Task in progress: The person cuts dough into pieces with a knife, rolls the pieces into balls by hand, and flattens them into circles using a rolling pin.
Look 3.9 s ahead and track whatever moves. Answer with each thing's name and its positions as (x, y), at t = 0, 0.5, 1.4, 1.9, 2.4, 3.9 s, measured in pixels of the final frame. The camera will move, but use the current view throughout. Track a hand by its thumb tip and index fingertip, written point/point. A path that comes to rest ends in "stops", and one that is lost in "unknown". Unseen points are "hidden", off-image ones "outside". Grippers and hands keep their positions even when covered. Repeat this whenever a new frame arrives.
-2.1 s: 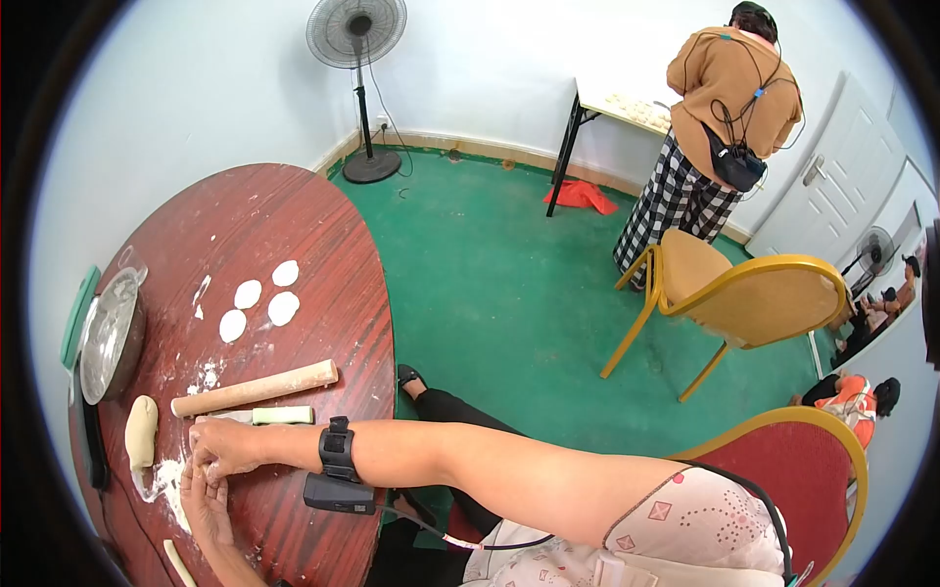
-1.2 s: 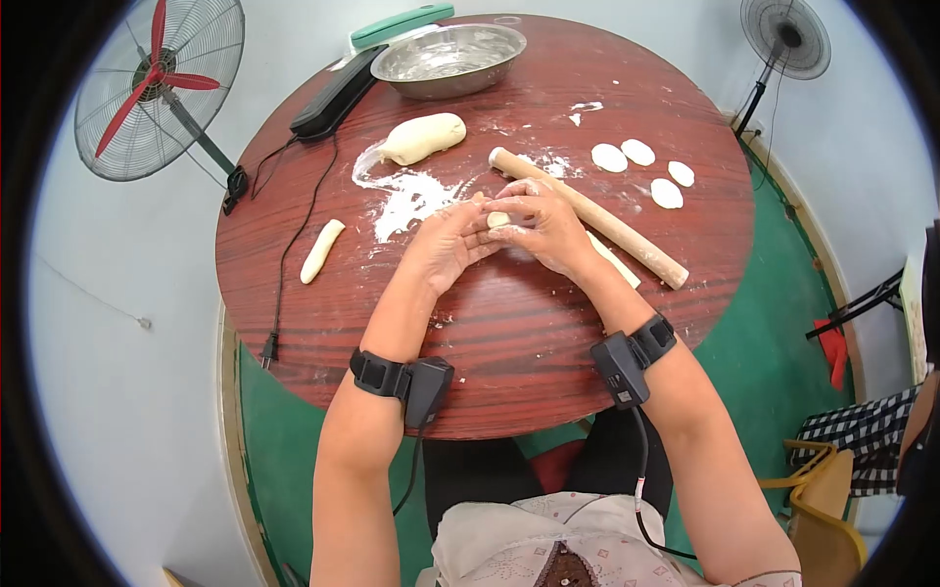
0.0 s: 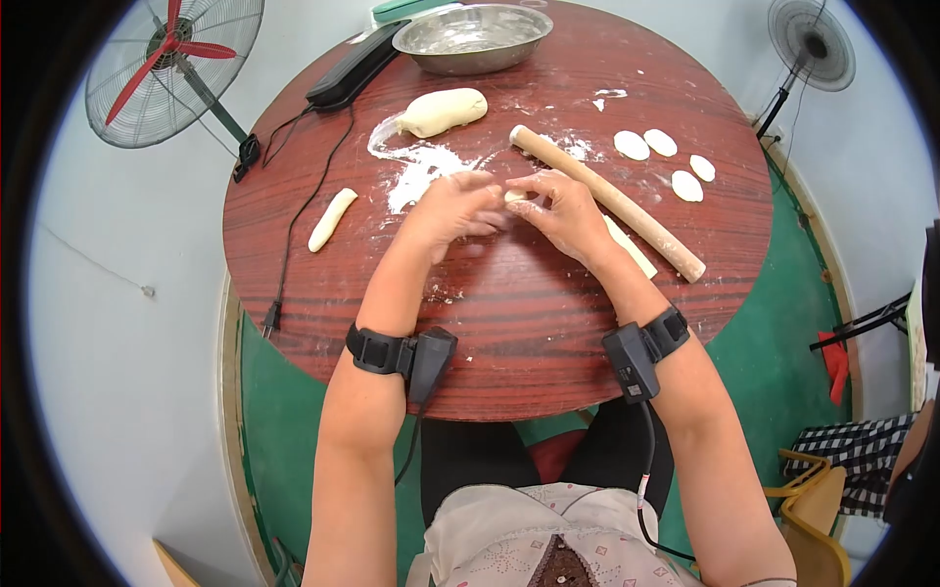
small round dough piece: (515, 198) (494, 197) (465, 174) (469, 179) (474, 184) (464, 183)
left hand: (500, 190)/(495, 181) (332, 160)/(327, 157) (342, 158)/(339, 155) (349, 159)/(347, 157) (350, 161)/(349, 158) (357, 160)/(359, 157)
right hand: (511, 207)/(511, 189) (486, 200)/(490, 195) (448, 199)/(469, 154) (438, 203)/(467, 160) (463, 166)/(466, 161) (459, 172)/(462, 167)

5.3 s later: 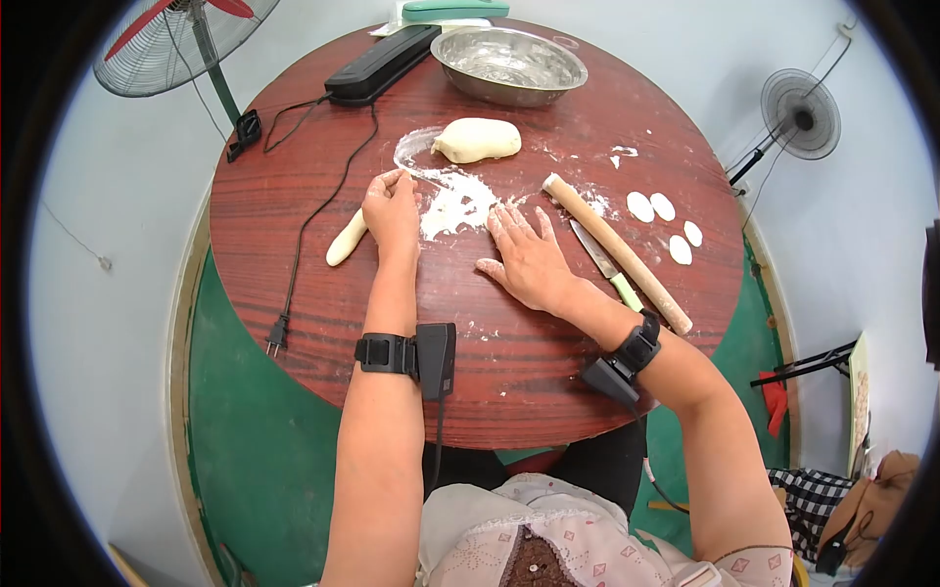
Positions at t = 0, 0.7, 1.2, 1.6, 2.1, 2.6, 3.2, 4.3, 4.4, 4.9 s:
small round dough piece: hidden (512, 230) (515, 227) (512, 226) (510, 226) (511, 230) (508, 235) (504, 269) (504, 272) (502, 282)
right hand: (477, 262)/(494, 215) (518, 223)/(519, 213) (508, 216)/(515, 217) (509, 204)/(514, 203) (494, 266)/(517, 215) (506, 248)/(507, 205) (513, 217)/(516, 208) (502, 285)/(499, 238) (505, 296)/(495, 252) (504, 283)/(505, 271)

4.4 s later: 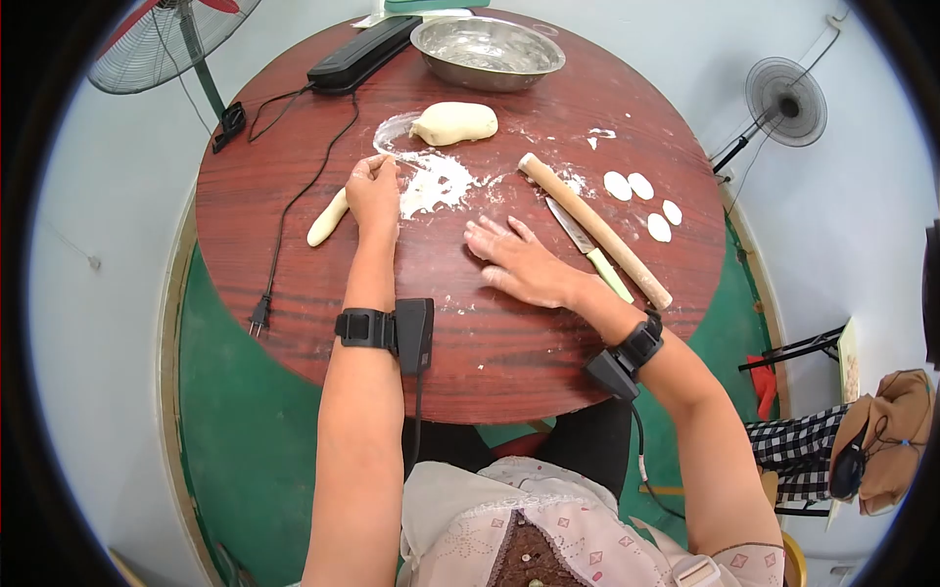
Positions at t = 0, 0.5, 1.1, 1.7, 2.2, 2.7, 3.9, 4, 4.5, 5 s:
small round dough piece: (479, 247) (477, 257) (497, 262) (507, 234) (517, 274) (525, 275) (519, 289) stops
green-handled knife: (589, 248) (589, 248) (589, 248) (589, 248) (589, 248) (589, 248) (628, 259) (632, 247) (583, 138) (593, 147)
left hand: (390, 156)/(390, 155) (391, 157)/(389, 155) (392, 157)/(389, 155) (392, 157)/(391, 156) (395, 158)/(394, 155) (529, 265)/(526, 248) (526, 351)/(520, 303) (527, 347)/(518, 300) stops
right hand: (480, 270)/(471, 228) (480, 258)/(481, 247) (494, 257)/(487, 245) (505, 226)/(504, 218) (526, 264)/(541, 269) (551, 248)/(554, 249) (607, 292)/(603, 254) (612, 273)/(605, 232) (580, 144)/(583, 134) (599, 239)/(616, 206)

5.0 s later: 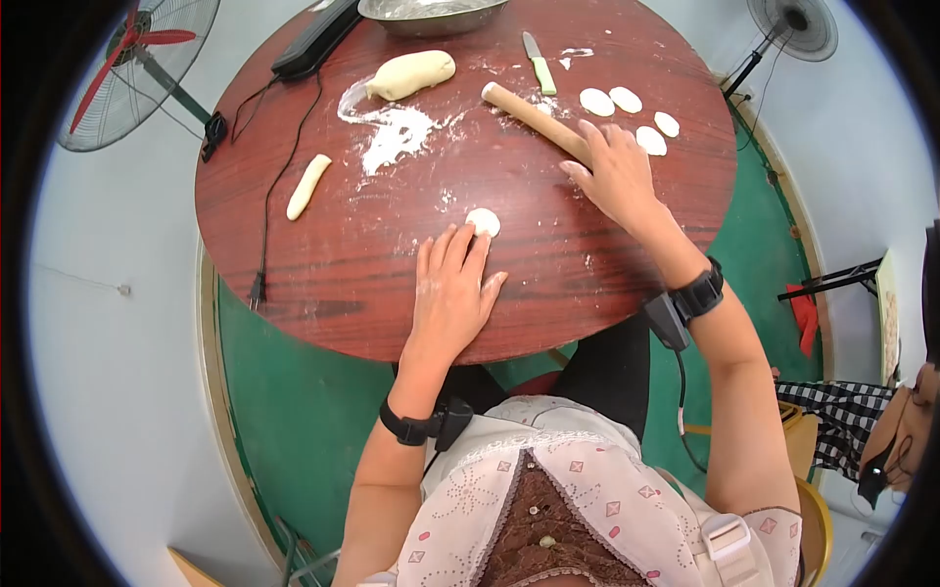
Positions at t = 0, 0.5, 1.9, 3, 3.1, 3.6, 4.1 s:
small round dough piece: (482, 223) (486, 230) (482, 223) (504, 232) (505, 229) (506, 223) (507, 218)
wooden rolling pin: (574, 145) (509, 219) (523, 211) (527, 228) (528, 218) (528, 205) (556, 200)
left hand: (498, 275)/(484, 235) (505, 275)/(488, 236) (516, 277)/(492, 235) (517, 280)/(497, 240) (520, 281)/(499, 240) (520, 277)/(498, 236) (518, 271)/(510, 226)
right hand: (571, 159)/(584, 121) (538, 241)/(522, 203) (541, 231)/(528, 191) (538, 246)/(518, 210) (533, 220)/(522, 184) (528, 217)/(521, 173) (559, 212)/(554, 181)

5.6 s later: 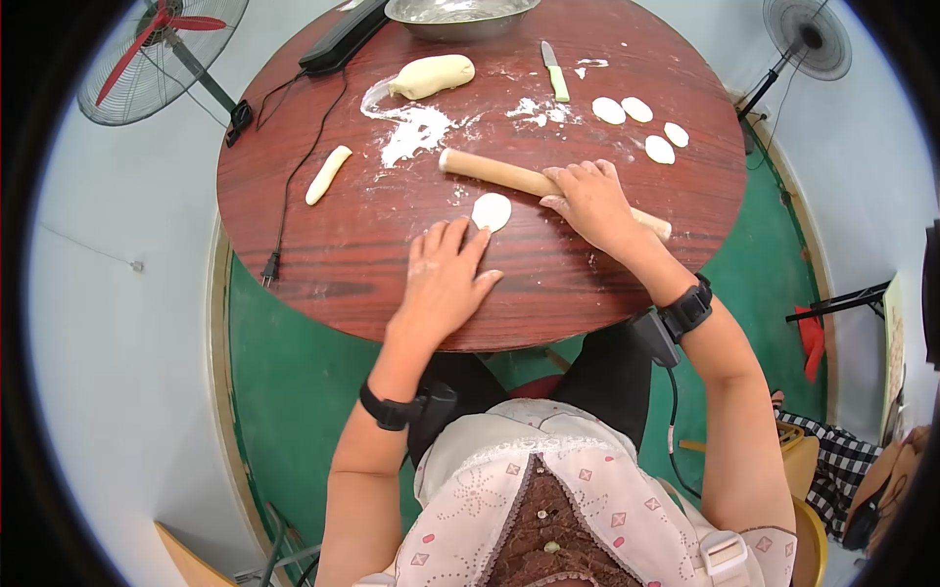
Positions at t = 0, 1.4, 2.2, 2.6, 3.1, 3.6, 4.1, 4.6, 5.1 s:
small round dough piece: (492, 213) (494, 223) (490, 225) (496, 220) (493, 216) (497, 218) (488, 230) (487, 233) (472, 227)
wooden rolling pin: (557, 191) (544, 193) (524, 218) (531, 225) (527, 228) (539, 188) (528, 243) (531, 222) (521, 210)
left hand: (493, 274)/(478, 231) (526, 281)/(501, 240) (521, 279)/(498, 239) (520, 277)/(498, 240) (516, 277)/(497, 240) (535, 268)/(510, 228) (512, 293)/(488, 253) (507, 290)/(487, 253) (517, 285)/(487, 240)
right hand: (544, 204)/(548, 175) (542, 211)/(536, 178) (520, 231)/(513, 195) (531, 233)/(517, 205) (514, 250)/(511, 204) (539, 202)/(526, 166) (516, 251)/(510, 215) (511, 228)/(515, 170) (515, 225)/(501, 191)

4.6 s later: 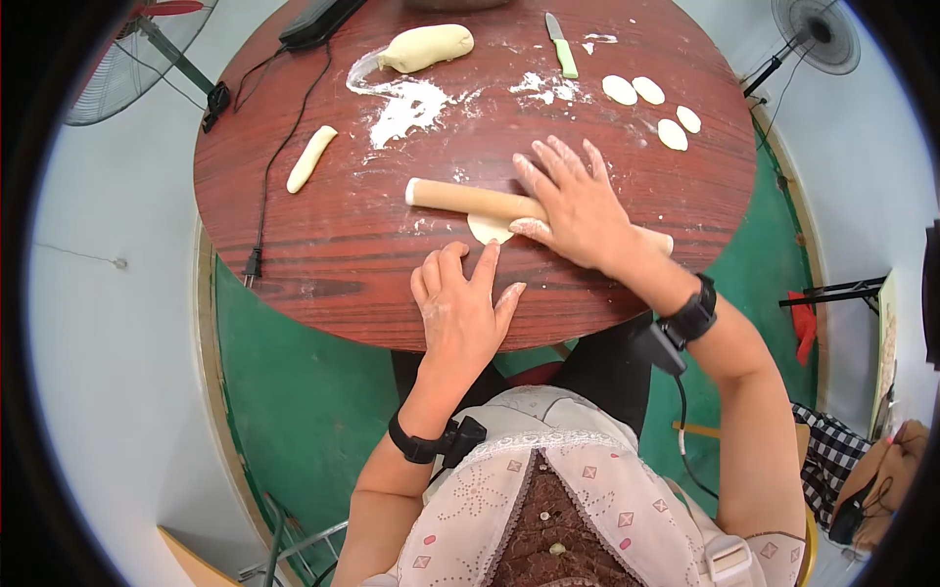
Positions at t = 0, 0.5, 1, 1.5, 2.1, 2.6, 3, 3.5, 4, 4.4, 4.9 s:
small round dough piece: (492, 225) (475, 217) (474, 211) (503, 216) (502, 212) (485, 214) (482, 205) (484, 206) (509, 217) (508, 217) (498, 212)
wooden rolling pin: (540, 213) (530, 199) (522, 217) (562, 186) (544, 218) (555, 184) (523, 188) (552, 171) (535, 192) (536, 193) (547, 197)
left hand: (515, 287)/(493, 247) (525, 281)/(492, 232) (523, 275)/(490, 228) (493, 269)/(494, 227) (532, 276)/(507, 231) (524, 275)/(506, 236) (525, 271)/(498, 226) (520, 278)/(498, 229) (511, 278)/(502, 235) (509, 271)/(491, 231) (555, 282)/(520, 233)
right hand: (518, 218)/(523, 154) (524, 215)/(508, 178) (497, 245)/(493, 187) (561, 204)/(553, 166) (525, 240)/(529, 181) (551, 203)/(540, 162) (514, 176)/(507, 149) (556, 195)/(549, 150) (536, 192)/(540, 148) (537, 201)/(541, 149) (559, 216)/(551, 179)

